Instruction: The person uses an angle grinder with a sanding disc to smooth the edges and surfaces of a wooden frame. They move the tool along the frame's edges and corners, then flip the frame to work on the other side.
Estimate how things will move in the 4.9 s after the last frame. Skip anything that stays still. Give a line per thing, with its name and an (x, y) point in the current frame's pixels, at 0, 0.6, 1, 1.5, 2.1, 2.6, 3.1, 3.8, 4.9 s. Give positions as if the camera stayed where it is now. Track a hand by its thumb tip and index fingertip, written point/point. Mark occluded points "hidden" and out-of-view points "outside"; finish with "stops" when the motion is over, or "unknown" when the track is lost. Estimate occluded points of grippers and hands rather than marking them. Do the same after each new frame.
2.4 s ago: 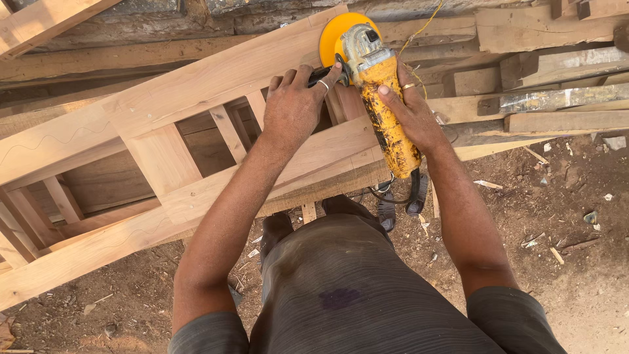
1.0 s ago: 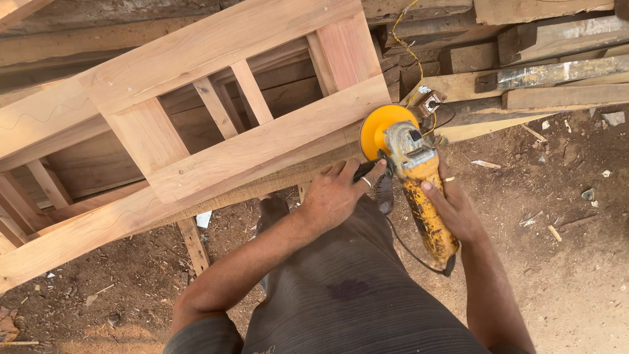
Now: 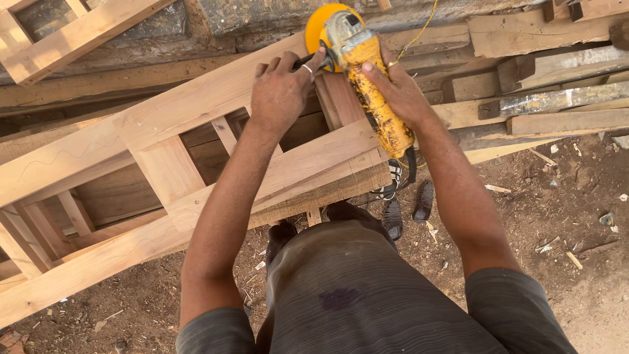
yellow angle grinder with sanding disc: (365, 69) (408, 103) (418, 129) (421, 178) (426, 177) (318, 98) (148, 149) (141, 188) (186, 261)
left hand: (311, 79)/(321, 52) (349, 110)/(369, 83) (361, 135)/(379, 110) (359, 187)/(382, 161) (366, 182)/(389, 155) (275, 107)/(278, 79) (127, 187)/(101, 166) (131, 231)/(106, 216) (184, 306)/(161, 294)
right hand: (366, 65)/(381, 35) (411, 104)/(426, 78) (421, 131)/(434, 103) (424, 179)/(428, 147) (430, 177)/(439, 144) (314, 99)/(313, 63) (140, 154)/(135, 106) (138, 193)/(135, 143) (186, 270)/(182, 225)

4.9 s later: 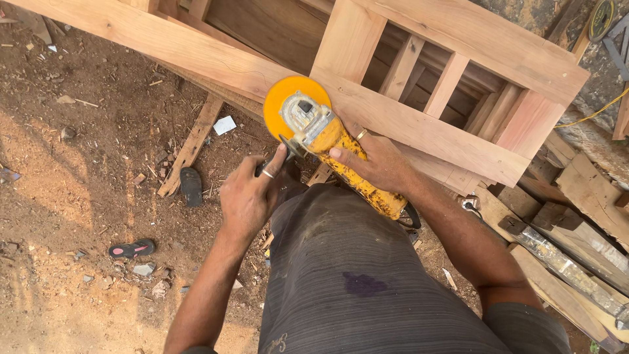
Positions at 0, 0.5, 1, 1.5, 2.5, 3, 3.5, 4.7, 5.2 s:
yellow angle grinder with sanding disc: (331, 144) (399, 145) (451, 184) (420, 154) (369, 150) (407, 180) (492, 232) (414, 47) (433, 69)
left hand: (280, 174)/(285, 148) (337, 160)/(354, 133) (388, 185)/(412, 159) (355, 165)/(376, 138) (307, 180)/(321, 148) (345, 196)/(362, 169) (431, 219)/(466, 201) (346, 47)/(373, 21) (365, 73)/(393, 43)
right hand: (336, 152)/(344, 112) (398, 151)/(416, 113) (450, 186)/(473, 153) (421, 159)/(438, 123) (369, 156)/(380, 114) (409, 186)/(426, 147) (496, 234)/(496, 207) (418, 48)/(441, 12) (436, 71)/(453, 41)

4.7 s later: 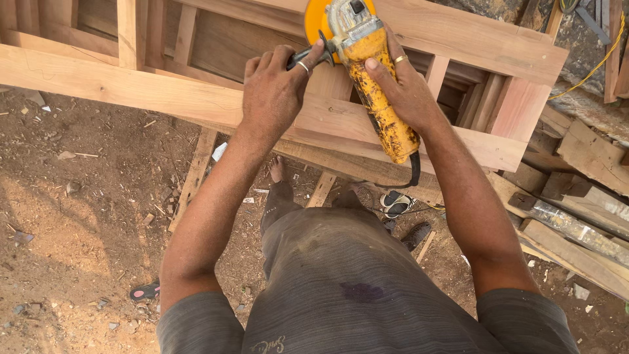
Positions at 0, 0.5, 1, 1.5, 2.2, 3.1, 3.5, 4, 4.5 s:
yellow angle grinder with sanding disc: (368, 59) (390, 77) (385, 97) (370, 126) (378, 149) (427, 95) (384, 30) (454, 63) (535, 105)
left hand: (302, 70)/(321, 43) (325, 92)/(345, 60) (322, 113)/(341, 83) (310, 147)/(328, 117) (312, 166)/(335, 138) (360, 104)/(384, 77) (321, 46)/(342, 15) (379, 69)/(412, 39) (471, 93)/(505, 75)
right hand: (370, 61)/(388, 20) (392, 80)/(406, 44) (387, 98)/(404, 63) (373, 131)/(386, 94) (379, 152)/(393, 112) (430, 99)/(450, 69) (389, 34)/outside (454, 62)/(477, 32) (544, 105)/(564, 84)

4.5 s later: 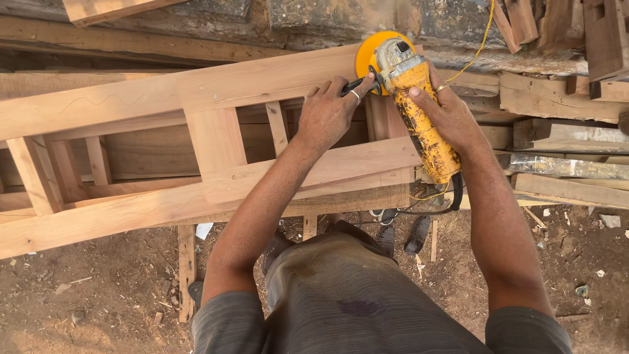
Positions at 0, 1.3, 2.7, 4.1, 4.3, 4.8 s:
yellow angle grinder with sanding disc: (412, 89) (405, 99) (343, 137) (391, 200) (338, 194) (242, 116)
left hand: (356, 101)/(373, 75) (349, 93)/(373, 72) (285, 151)/(300, 127) (334, 203)/(357, 177) (280, 219)/(297, 188) (196, 143)/(192, 118)
right hand: (414, 89)/(431, 58) (410, 97)/(420, 73) (343, 139)/(355, 104) (393, 198)/(405, 167) (341, 196)/(351, 159) (238, 123)/(252, 79)

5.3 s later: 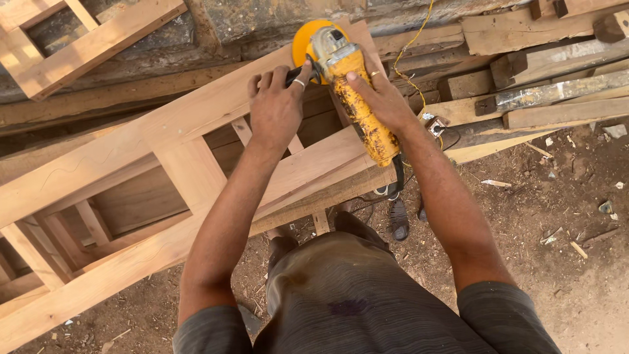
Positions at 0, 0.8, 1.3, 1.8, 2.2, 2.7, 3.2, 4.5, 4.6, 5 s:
yellow angle grinder with sanding disc: (349, 79) (431, 162) (478, 230) (476, 224) (463, 223) (464, 218) (464, 198) (310, 218) (293, 219) (245, 220)
small wooden frame with center slat: (285, 130) (285, 130) (290, 115) (331, 129) (271, 92) (279, 109) (286, 117) (291, 120) stops
left hand: (295, 90)/(306, 63) (373, 166)/(397, 146) (317, 181)/(302, 134) (297, 182)/(273, 149) (272, 56)/(224, 43) (277, 53)/(253, 29) (329, 168)/(333, 142) (278, 270)/(251, 251) (263, 272)/(240, 256) (228, 271)/(207, 261)
right hand: (352, 76)/(362, 46) (431, 160)/(433, 136) (463, 238)/(486, 226) (461, 230)/(482, 216) (449, 230)/(470, 220) (451, 223)/(473, 210) (451, 207)/(470, 188) (319, 242)/(309, 181) (303, 244)/(294, 177) (248, 229)/(239, 177)

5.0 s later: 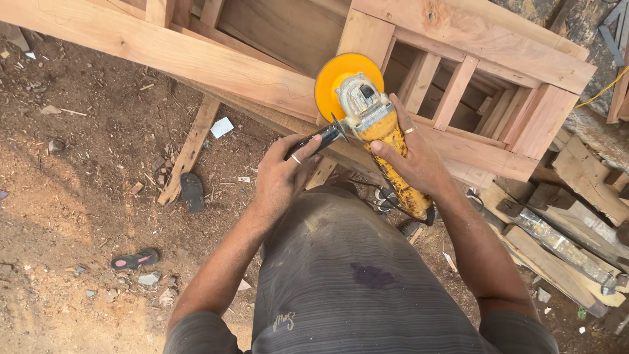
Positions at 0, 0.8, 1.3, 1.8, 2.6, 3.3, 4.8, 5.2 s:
yellow angle grinder with sanding disc: (380, 136) (414, 180) (462, 254) (414, 280) (412, 295) (443, 228) (446, 189) (446, 196)
small wooden frame with center slat: (454, 93) (454, 93) (454, 93) (492, 82) (537, 109) (521, 114) stops
left hand: (320, 163)/(321, 140) (351, 198)/(362, 177) (422, 216)/(426, 197) (424, 140)/(450, 96) (474, 136)/(489, 114) (397, 203)/(418, 189) (394, 173)/(410, 161) (395, 180)/(412, 166)
right hand: (376, 146)/(398, 97) (407, 191)/(431, 148) (439, 265)/(474, 238) (396, 282)/(403, 279) (397, 292)/(408, 292) (422, 238)/(457, 220) (442, 193)/(464, 174) (440, 199)/(463, 178)

